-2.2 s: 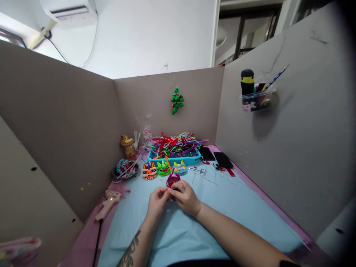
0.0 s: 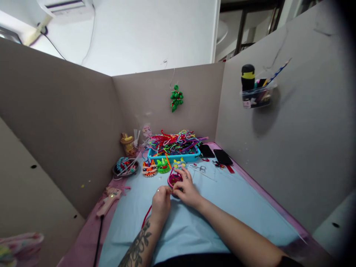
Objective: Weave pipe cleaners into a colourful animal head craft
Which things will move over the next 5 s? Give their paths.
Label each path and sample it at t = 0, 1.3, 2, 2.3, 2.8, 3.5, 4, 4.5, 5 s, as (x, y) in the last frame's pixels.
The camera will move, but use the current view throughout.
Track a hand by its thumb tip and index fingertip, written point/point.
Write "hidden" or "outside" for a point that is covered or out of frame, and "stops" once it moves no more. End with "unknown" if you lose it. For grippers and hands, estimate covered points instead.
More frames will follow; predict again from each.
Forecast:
left hand: (169, 191)/(170, 194) (172, 191)/(174, 190) (168, 188)/(170, 188) (169, 189)/(172, 189) (171, 186)/(173, 186) (171, 187)/(172, 185) (164, 170)/(167, 168) (172, 182)/(174, 184) (175, 187)/(176, 184)
right hand: (175, 191)/(174, 192) (181, 186)/(175, 183) (175, 188)/(172, 189) (174, 190)/(175, 191) (176, 184)/(175, 186) stops

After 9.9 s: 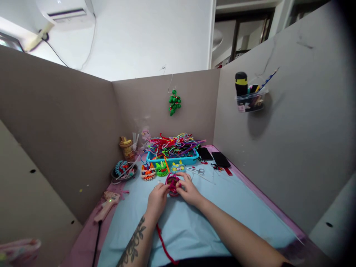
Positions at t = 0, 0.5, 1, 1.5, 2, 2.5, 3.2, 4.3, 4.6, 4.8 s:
magenta and red woven pipe cleaner craft: (173, 185) (174, 183) (171, 185) (172, 184) (172, 185) (173, 183) (180, 179) (173, 182) stops
right hand: (178, 189)/(176, 190) (177, 188)/(177, 189) (179, 186)/(177, 180) (176, 190)/(173, 191) (179, 187)/(175, 184) (177, 189)/(175, 189) (183, 178)/(181, 179) (175, 185)/(174, 186) stops

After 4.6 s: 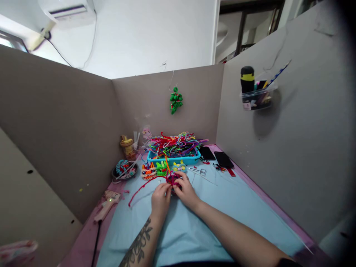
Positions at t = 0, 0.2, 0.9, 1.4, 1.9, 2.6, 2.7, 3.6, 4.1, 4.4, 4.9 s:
right hand: (176, 186)/(174, 187) (176, 186)/(174, 187) (177, 186)/(174, 186) (178, 185)/(174, 186) (178, 184)/(175, 184) (179, 182)/(175, 182) (179, 183)/(174, 183) (174, 196)/(169, 199) (177, 191)/(171, 187) (177, 187)/(173, 185) (178, 185)/(176, 188)

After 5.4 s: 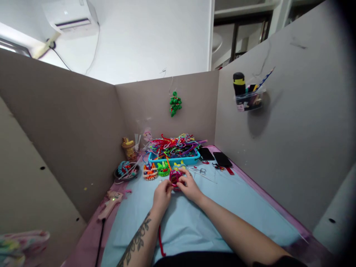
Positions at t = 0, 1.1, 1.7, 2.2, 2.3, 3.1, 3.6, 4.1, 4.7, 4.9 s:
magenta and red woven pipe cleaner craft: (176, 179) (178, 182) (178, 181) (177, 180) (177, 180) (178, 178) (178, 179) (187, 174) (178, 178) (177, 179)
left hand: (172, 188)/(173, 187) (171, 183)/(173, 184) (173, 184)/(173, 187) (173, 184)/(173, 187) (173, 184)/(173, 187) (175, 184)/(176, 186) (173, 185)/(174, 183) (168, 179)/(169, 178) (171, 179)/(173, 180) (172, 180)/(173, 180)
right hand: (179, 183)/(179, 186) (181, 181)/(182, 184) (182, 181)/(183, 182) (182, 182)/(179, 177) (180, 184)/(177, 181) (179, 185)/(176, 182) (180, 184)/(178, 185) (187, 174)/(186, 175) (179, 181)/(178, 182) (177, 183)/(176, 184)

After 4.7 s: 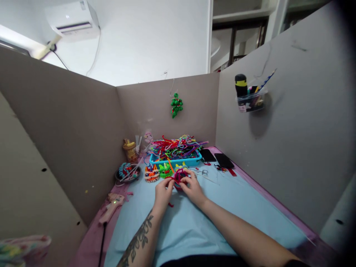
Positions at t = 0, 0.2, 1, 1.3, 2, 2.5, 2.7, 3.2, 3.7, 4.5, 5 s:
left hand: (174, 180)/(176, 182) (174, 181)/(175, 182) (179, 187)/(182, 184) (180, 188)/(181, 186) (182, 192)/(185, 191) (180, 185)/(180, 184) (179, 185)/(179, 187) (178, 184)/(177, 188) (178, 185)/(178, 187) (176, 186)/(178, 188) (176, 184)/(176, 181)
right hand: (181, 183)/(180, 183) (180, 185)/(178, 186) (181, 184)/(180, 186) (182, 184)/(181, 188) (182, 183)/(182, 185) (183, 181)/(183, 183) (183, 183)/(183, 184) (186, 182)/(185, 183) (184, 184)/(186, 185) (180, 193)/(179, 194) (182, 186)/(181, 186)

